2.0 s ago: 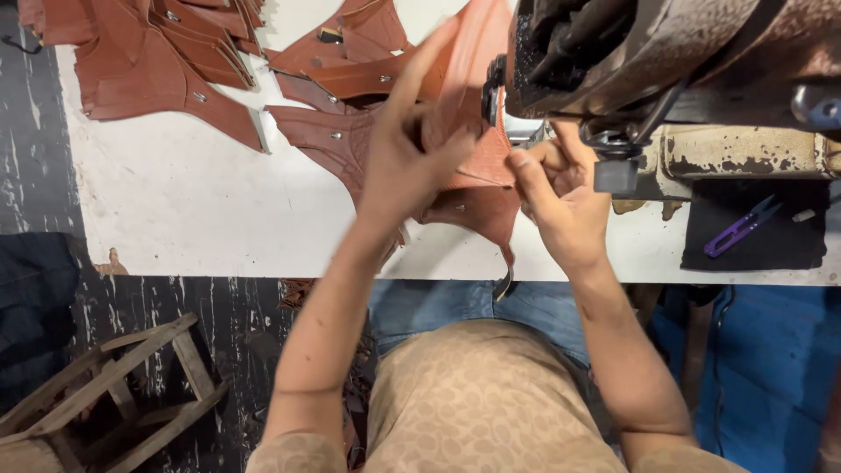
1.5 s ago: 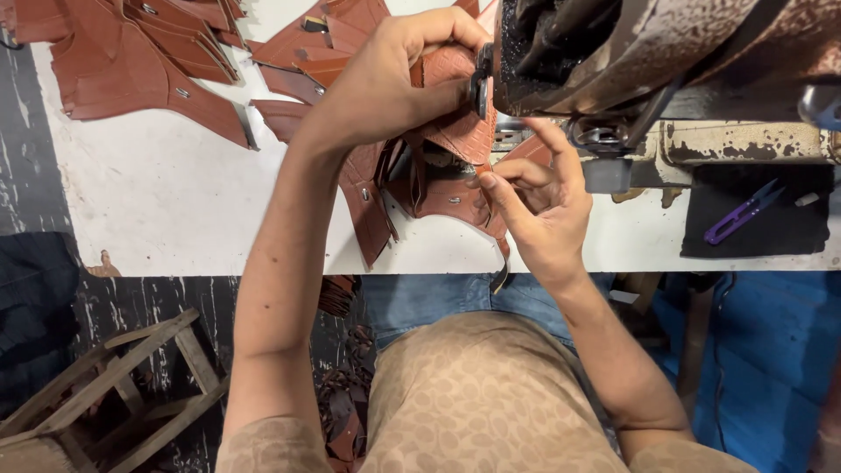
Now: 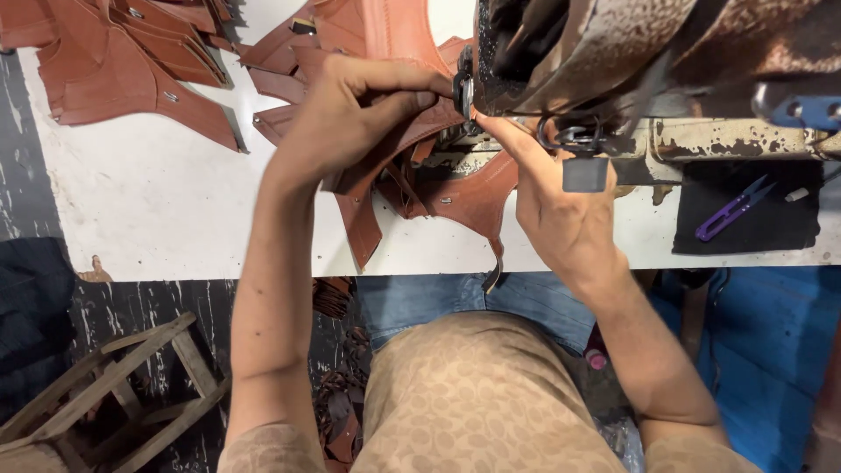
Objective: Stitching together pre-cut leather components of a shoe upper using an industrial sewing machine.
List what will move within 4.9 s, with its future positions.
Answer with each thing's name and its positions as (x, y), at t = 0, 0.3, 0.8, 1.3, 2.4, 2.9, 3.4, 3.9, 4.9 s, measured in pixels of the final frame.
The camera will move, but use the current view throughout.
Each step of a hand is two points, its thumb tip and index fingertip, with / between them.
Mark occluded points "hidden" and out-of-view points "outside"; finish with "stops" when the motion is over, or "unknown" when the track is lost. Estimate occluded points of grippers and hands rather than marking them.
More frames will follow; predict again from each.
brown leather shoe upper piece: (414, 112) (386, 111) (440, 163) (479, 171) (432, 116) (470, 117) (470, 86) (435, 88) (439, 47)
left hand: (423, 93)/(446, 87) (416, 127)/(436, 98) (453, 211)/(460, 164) (449, 126)/(454, 89) (436, 130)/(444, 92) (450, 121)/(452, 77) (436, 63)/(443, 33) (439, 116)/(449, 97) (450, 87)/(465, 72)
right hand: (530, 146)/(485, 108) (542, 150)/(485, 105) (497, 195)/(497, 157) (464, 213)/(500, 142) (510, 138)/(520, 119) (491, 170)/(507, 119) (518, 155)/(522, 122) (565, 115)/(591, 94) outside

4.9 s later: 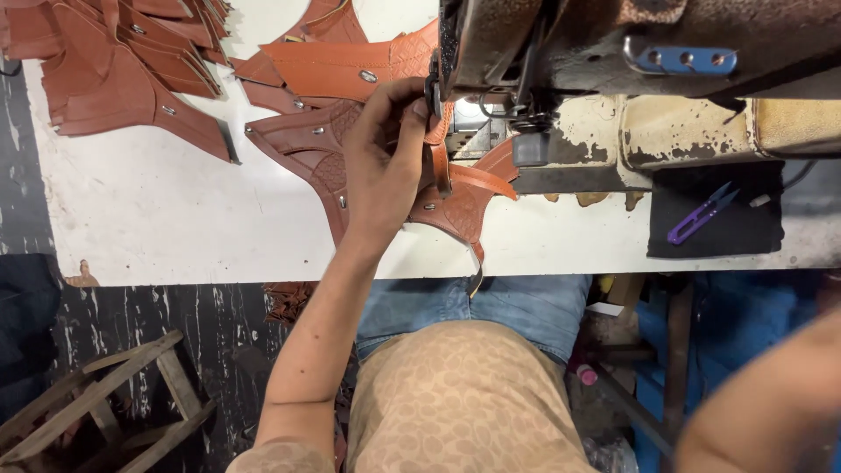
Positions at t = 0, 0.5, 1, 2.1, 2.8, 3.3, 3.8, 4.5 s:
brown leather shoe upper piece: (401, 68) (390, 52) (262, 79) (358, 100) stops
brown leather shoe upper piece: (460, 210) (460, 210) (460, 210) (397, 126) (406, 94) (400, 69) (353, 102) (389, 154)
left hand: (420, 104)/(433, 91) (381, 87)/(398, 84) (231, 103)/(215, 90) (428, 151)/(385, 85) (427, 85)/(444, 73) (428, 66)/(437, 56) (394, 107)/(417, 99) (432, 204)/(433, 170)

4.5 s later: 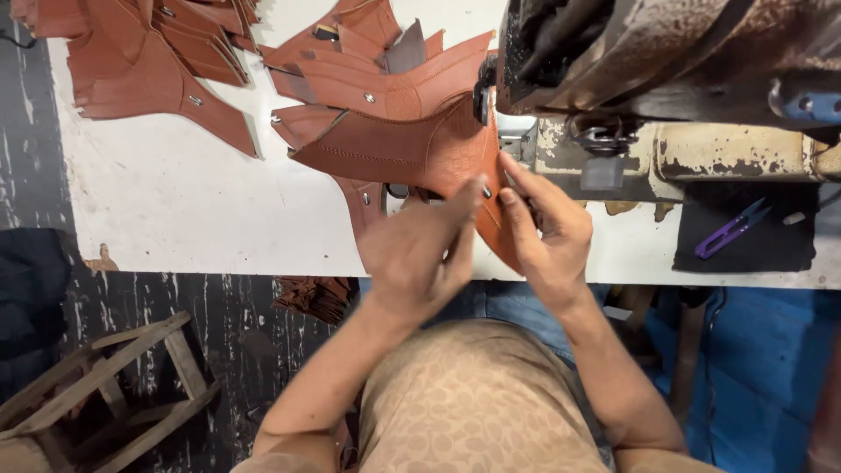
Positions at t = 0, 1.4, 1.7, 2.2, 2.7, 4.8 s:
brown leather shoe upper piece: (453, 155) (475, 135) (480, 115) (459, 104) (431, 68) (377, 21)
left hand: (471, 204)/(475, 168) (473, 153)/(466, 99) (470, 110)/(476, 71) (449, 101)/(469, 75) (454, 112)/(463, 92) (162, 103)/(87, 39)
right hand: (505, 192)/(508, 154) (501, 172)/(522, 125) (497, 166)/(521, 112) (533, 136)/(546, 150) (570, 148)/(577, 136) (682, 249)/(685, 225)

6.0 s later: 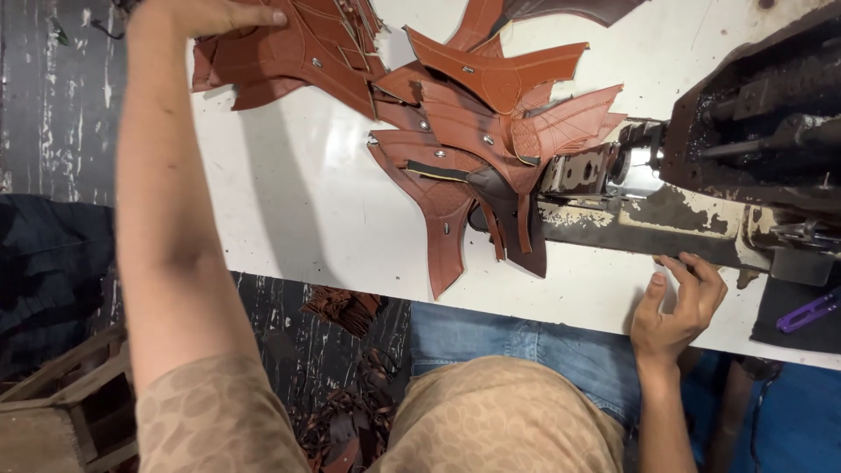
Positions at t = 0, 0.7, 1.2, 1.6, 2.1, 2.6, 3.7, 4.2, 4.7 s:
stack of brown leather pieces: (292, 50) (323, 149) (278, 155) (334, 197) (657, 299) (726, 314) (558, 227) (562, 222) (586, 225)
left hand: (275, 26)/outside (341, 200)/(259, 199) (303, 190)/(238, 185) (375, 263)/(325, 244) (603, 350)/(596, 305) (646, 310)/(663, 270) (550, 276)/(537, 283) (585, 284)/(577, 282) (448, 336)/(438, 331)
right hand: (657, 273)/(660, 266) (360, 199)/(359, 173) (299, 178)/(315, 140) (334, 225)/(334, 181) (632, 365)/(622, 291) (750, 335)/(672, 268) (590, 293)/(607, 195) (563, 235)/(601, 202) (733, 263)/(707, 265)

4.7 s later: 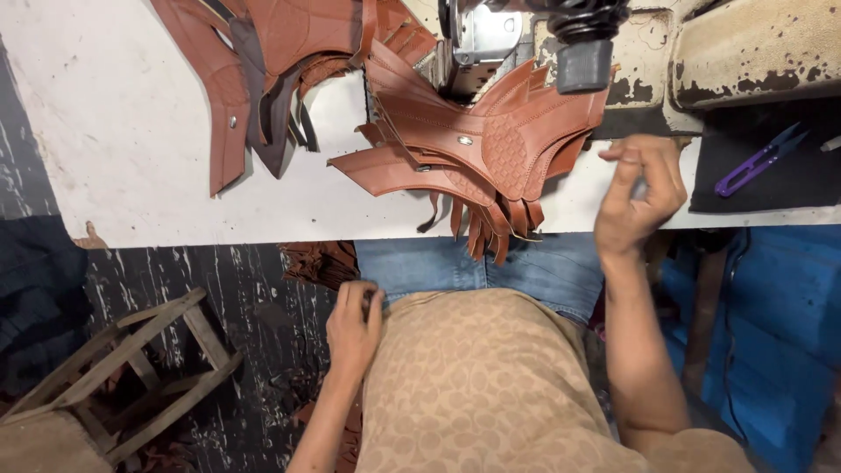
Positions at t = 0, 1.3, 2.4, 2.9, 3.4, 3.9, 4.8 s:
black smartphone: hidden (353, 255) (345, 266) (340, 264) (340, 273) (365, 305) (372, 323)
left hand: (380, 290)/(372, 287) (396, 303)/(385, 297) (364, 252)/(313, 221) (360, 255)/(319, 218) (343, 242)/(326, 222) (376, 321)/(369, 277) (390, 321)/(335, 289)
right hand: (624, 148)/(607, 157) (610, 168)/(598, 182) (595, 163)/(586, 177) (597, 167)/(587, 181) (593, 167)/(586, 182) (488, 256)/(495, 260) (404, 318)/(399, 303)

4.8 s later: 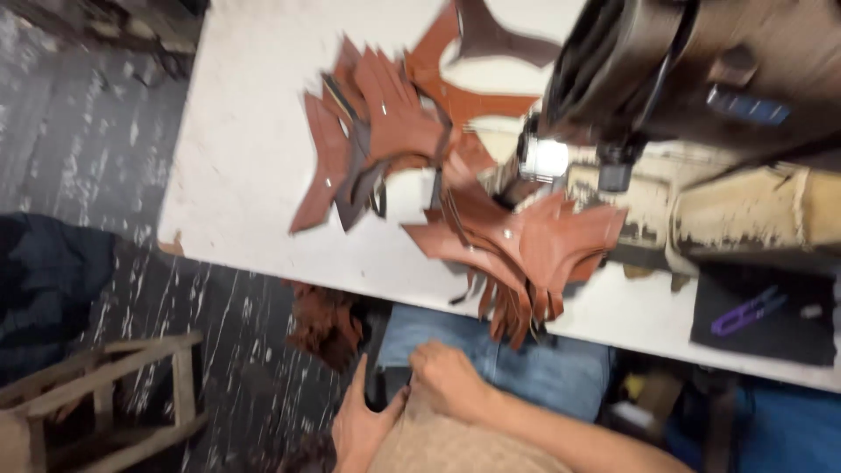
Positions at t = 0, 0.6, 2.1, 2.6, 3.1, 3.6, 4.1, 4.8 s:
brown leather shoe upper piece: (539, 239) (539, 239) (512, 147) (506, 148) (510, 124) (508, 111) (480, 139) (518, 186)
left hand: (405, 390)/(360, 352) (406, 376)/(395, 350) (505, 144)/(526, 99) (517, 130)/(534, 119) (528, 114)/(538, 108) (516, 118)/(525, 117) (499, 150)/(514, 135) (504, 168)/(511, 123)
right hand: (422, 385)/(422, 369) (454, 381)/(471, 383) (545, 189)/(537, 195) (527, 200)/(533, 190) (528, 190)/(550, 163) (547, 175)/(540, 153) (576, 180)/(551, 150) (543, 209)/(544, 181)

